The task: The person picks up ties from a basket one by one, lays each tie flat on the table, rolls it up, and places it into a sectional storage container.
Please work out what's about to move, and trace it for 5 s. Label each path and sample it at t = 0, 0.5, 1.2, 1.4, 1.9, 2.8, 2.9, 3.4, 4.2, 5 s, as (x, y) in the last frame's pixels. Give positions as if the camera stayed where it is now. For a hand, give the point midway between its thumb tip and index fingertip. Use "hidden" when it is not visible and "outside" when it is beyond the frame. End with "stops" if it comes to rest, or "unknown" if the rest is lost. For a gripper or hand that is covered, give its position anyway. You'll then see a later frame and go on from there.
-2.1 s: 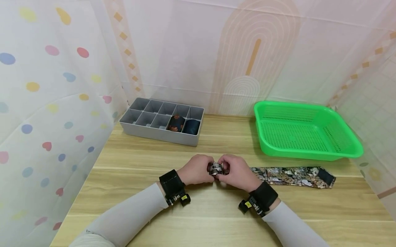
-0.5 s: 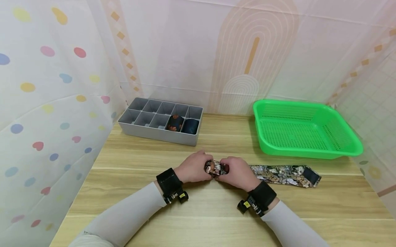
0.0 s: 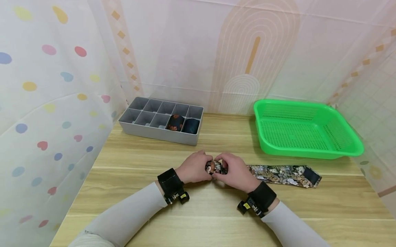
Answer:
right hand: (204, 167) (206, 168) (210, 171) (210, 174) (209, 174) (207, 173) (207, 170) (206, 168) (210, 168) (210, 176)

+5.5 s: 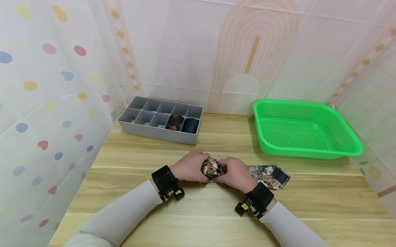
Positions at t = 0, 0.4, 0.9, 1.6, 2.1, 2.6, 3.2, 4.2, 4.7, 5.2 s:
left hand: (200, 172) (201, 172) (201, 172) (199, 167) (202, 167) (203, 169) (199, 172) (199, 172) (197, 164) (203, 169)
right hand: (205, 176) (205, 173) (202, 168) (208, 168) (205, 173) (205, 175) (204, 175) (204, 167) (208, 164) (205, 174)

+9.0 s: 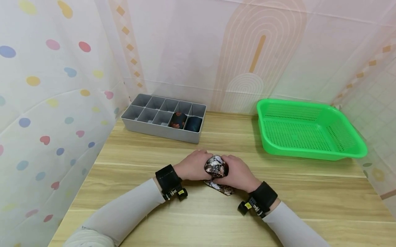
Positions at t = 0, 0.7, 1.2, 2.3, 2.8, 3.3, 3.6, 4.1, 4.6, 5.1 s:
right hand: (206, 171) (213, 172) (217, 169) (218, 181) (226, 168) (220, 165) (209, 164) (212, 168) (213, 168) (209, 175)

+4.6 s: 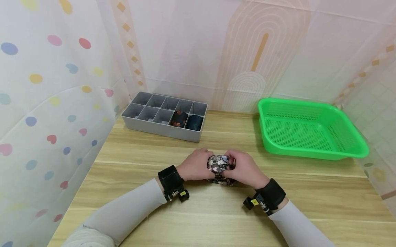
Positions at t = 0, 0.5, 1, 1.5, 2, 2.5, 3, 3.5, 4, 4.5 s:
patterned necktie: (219, 165) (218, 166) (216, 168) (221, 159) (222, 158) (219, 154) (219, 153) (216, 137) (200, 104) (199, 105)
left hand: (205, 168) (211, 164) (207, 157) (207, 151) (209, 150) (207, 149) (208, 150) (203, 133) (185, 97) (187, 103)
right hand: (214, 167) (210, 174) (210, 174) (214, 162) (218, 158) (214, 155) (215, 155) (210, 142) (190, 133) (189, 135)

